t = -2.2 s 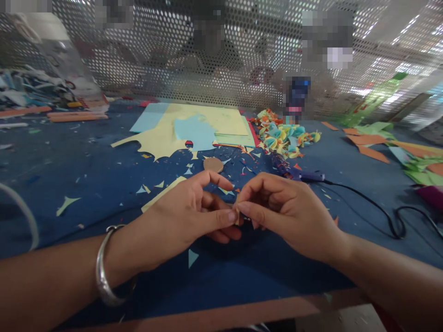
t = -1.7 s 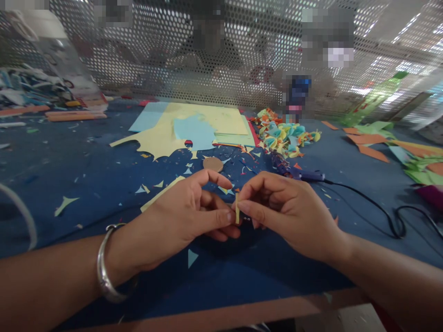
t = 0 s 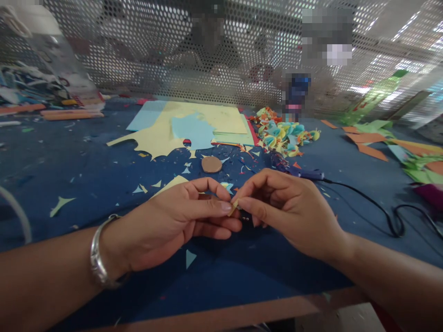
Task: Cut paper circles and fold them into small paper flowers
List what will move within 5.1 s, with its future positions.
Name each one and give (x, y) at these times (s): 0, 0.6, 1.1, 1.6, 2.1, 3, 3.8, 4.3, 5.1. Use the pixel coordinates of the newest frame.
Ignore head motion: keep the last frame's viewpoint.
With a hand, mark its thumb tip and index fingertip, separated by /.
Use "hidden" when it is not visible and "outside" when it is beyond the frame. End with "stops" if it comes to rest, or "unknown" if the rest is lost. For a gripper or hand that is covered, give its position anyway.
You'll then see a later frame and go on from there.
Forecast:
left hand: (235, 207)/(227, 202) (241, 210)/(232, 211) (243, 234)/(231, 225) (242, 227)/(229, 225) (243, 222)/(231, 225) (237, 215)/(226, 225) (237, 217)/(224, 230) (241, 220)/(229, 233) (238, 218)/(226, 206)
right hand: (237, 203)/(242, 204) (237, 201)/(243, 199) (239, 205)/(243, 197) (239, 203)/(243, 195) (239, 208)/(241, 195) (240, 204)/(238, 189) (237, 204)/(238, 202) (239, 203)/(243, 207) (238, 207)/(244, 216)

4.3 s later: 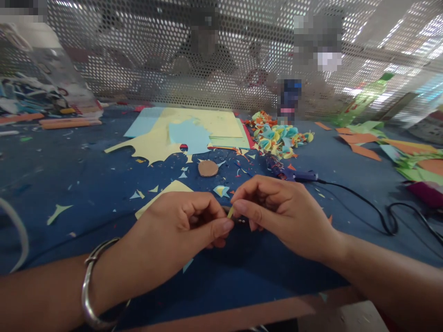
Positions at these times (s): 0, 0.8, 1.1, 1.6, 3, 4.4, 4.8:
small yellow paper strip: (230, 213) (228, 216) (206, 178) (197, 166) (212, 215) (216, 218) (216, 221)
thin blue paintbrush: hidden hidden (255, 179) (255, 179) (251, 216) (250, 211) (250, 210)
left hand: (235, 223)/(224, 236) (233, 220)/(220, 210) (215, 184)/(206, 173) (206, 171)/(199, 172) (229, 197)/(214, 214) (225, 209)/(224, 210) (227, 215)/(224, 195)
right hand: (233, 206)/(237, 210) (232, 210)/(238, 219) (258, 179)/(261, 185) (270, 187)/(272, 191) (255, 217)/(258, 225) (252, 213)/(254, 222) (252, 211)/(255, 224)

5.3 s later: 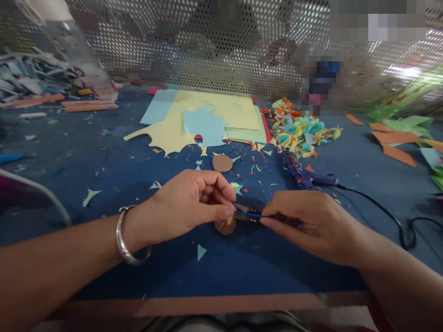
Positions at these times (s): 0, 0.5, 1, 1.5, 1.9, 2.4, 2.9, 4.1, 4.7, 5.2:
small yellow paper strip: (230, 219) (230, 216) (227, 216) (231, 206) (232, 202) (227, 186) (225, 180) (243, 205) (242, 207) (232, 187)
thin blue paintbrush: (263, 217) (264, 217) (261, 217) (262, 210) (254, 207) (268, 199) (272, 187) (251, 179) stops
left hand: (239, 212)/(232, 203) (242, 209)/(234, 204) (237, 214)/(237, 186) (237, 202)/(231, 181) (240, 210)/(228, 180) (231, 189)/(217, 165) (229, 176)/(218, 168) (251, 208)/(233, 195) (251, 207)/(236, 202) (238, 188)/(232, 183)
right hand: (265, 220)/(266, 226) (266, 219)/(268, 228) (264, 220)/(264, 225) (267, 214)/(268, 224) (267, 213)/(269, 223) (277, 208)/(280, 218) (283, 195)/(289, 204) (252, 207)/(245, 208) (250, 209)/(243, 210) (261, 198)/(256, 198)

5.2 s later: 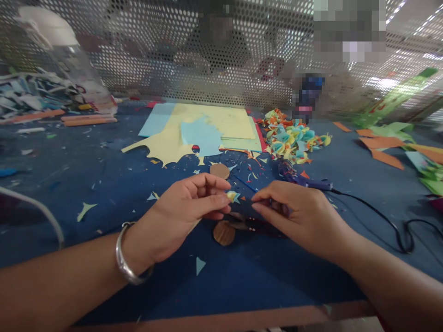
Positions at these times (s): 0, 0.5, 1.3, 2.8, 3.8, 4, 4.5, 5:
thin blue paintbrush: (248, 186) (248, 186) hidden (327, 204) (324, 216) (324, 216) (323, 217) (322, 213)
left hand: (234, 196)/(229, 191) (228, 196)/(227, 192) (226, 197)/(227, 195) (220, 196)/(223, 190) (225, 198)/(228, 193) stops
right hand: (258, 206)/(253, 206) (272, 200)/(265, 199) (276, 203)/(269, 199) (306, 205)/(309, 206) (296, 209)/(296, 213) (296, 210)/(299, 213) (294, 211)/(295, 214) (293, 210)/(296, 212)

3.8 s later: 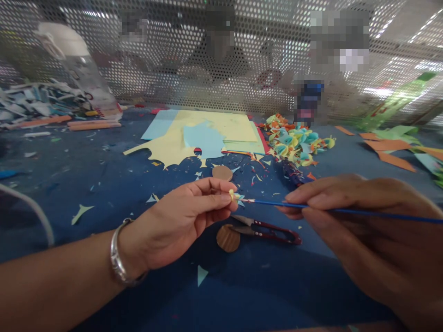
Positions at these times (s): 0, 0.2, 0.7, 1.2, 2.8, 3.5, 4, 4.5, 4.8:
small yellow paper strip: (231, 194) (231, 195) (231, 195) (229, 194) (233, 198) (226, 193) (222, 195) hidden hidden
thin blue paintbrush: (346, 211) (345, 212) (344, 212) (342, 208) (295, 238) (320, 237) (328, 198) (280, 186) (280, 186)
blue and yellow paper flower: (239, 198) (239, 198) (239, 198) (239, 198) (239, 198) (239, 198) (239, 198) (245, 199) (260, 198)
left hand: (230, 198)/(233, 192) (229, 198)/(234, 193) (231, 200)/(234, 193) (230, 198)/(234, 193) (237, 198)/(238, 198) (232, 189)/(221, 178) (216, 189)/(220, 183) (238, 213)/(250, 209) (244, 234)/(266, 215)
right hand: (310, 206)/(312, 207) (311, 207)/(317, 208) (308, 209)/(311, 209) (307, 208)/(312, 207) (347, 314)/(293, 255) (316, 242)/(302, 238) (304, 198)/(292, 199) (289, 206)/(277, 207) (267, 211)/(266, 219)

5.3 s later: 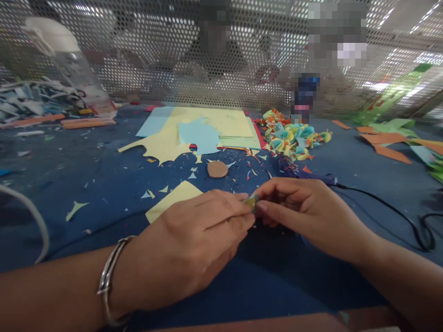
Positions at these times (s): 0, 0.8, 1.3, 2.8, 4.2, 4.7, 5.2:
blue and yellow paper flower: (252, 201) (238, 208) (235, 215) (251, 220) (236, 242) (234, 264) (244, 212)
left hand: (239, 236)/(259, 225) (240, 208)/(239, 190) (234, 212)/(242, 186) (251, 225)/(241, 192) (241, 222)/(241, 205) (242, 237)/(243, 207) (228, 205)/(233, 205)
right hand: (254, 208)/(253, 209) (249, 213)/(246, 219) (244, 215)/(243, 223) (259, 219)/(249, 227) (251, 238)/(237, 234) (247, 259)/(231, 263) (257, 215)/(248, 212)

